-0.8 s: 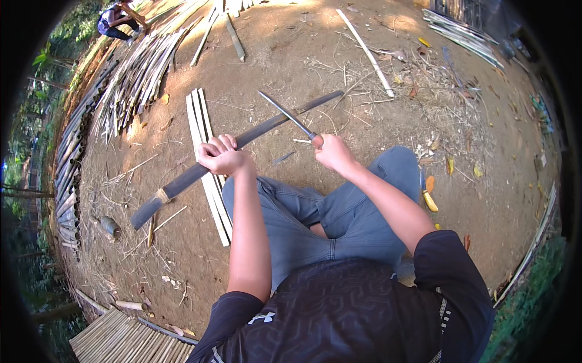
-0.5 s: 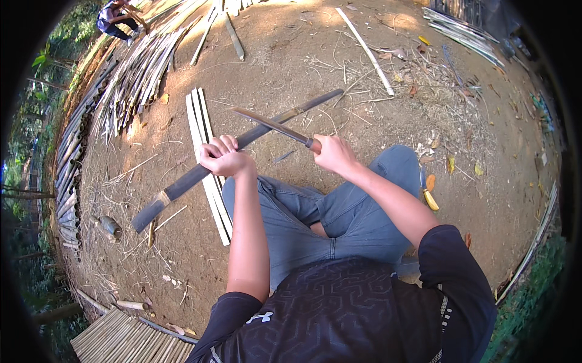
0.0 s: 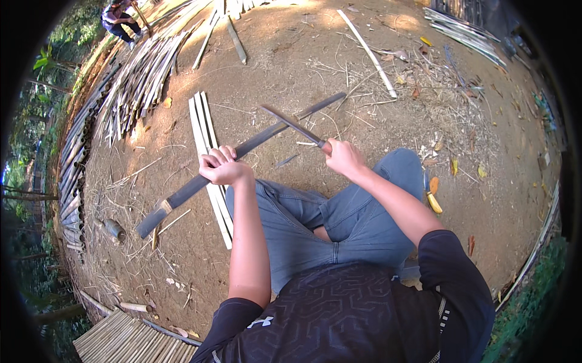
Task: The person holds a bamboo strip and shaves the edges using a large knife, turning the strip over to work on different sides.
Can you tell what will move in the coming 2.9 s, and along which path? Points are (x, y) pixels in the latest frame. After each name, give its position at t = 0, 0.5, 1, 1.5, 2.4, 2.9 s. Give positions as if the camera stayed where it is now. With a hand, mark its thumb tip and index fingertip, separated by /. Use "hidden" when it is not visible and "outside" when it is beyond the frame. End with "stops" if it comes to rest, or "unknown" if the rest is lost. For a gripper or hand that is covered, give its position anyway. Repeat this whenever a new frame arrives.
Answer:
dark bamboo strip: (248, 145) (250, 144) (251, 140) (253, 137) (232, 145) (233, 150)
large knife with wooden handle: (297, 128) (289, 127) (316, 110) (326, 109) (280, 135) (287, 132)
left hand: (200, 157)/(214, 165) (201, 158)/(214, 166) (201, 157)/(214, 165) (199, 154)/(213, 162) (176, 160)/(188, 167) (178, 165)/(191, 170)
right hand: (331, 150)/(331, 146) (321, 152)/(322, 149) (332, 145)/(332, 143) (339, 140)/(340, 140) (304, 161)/(313, 158) (320, 156)/(320, 151)

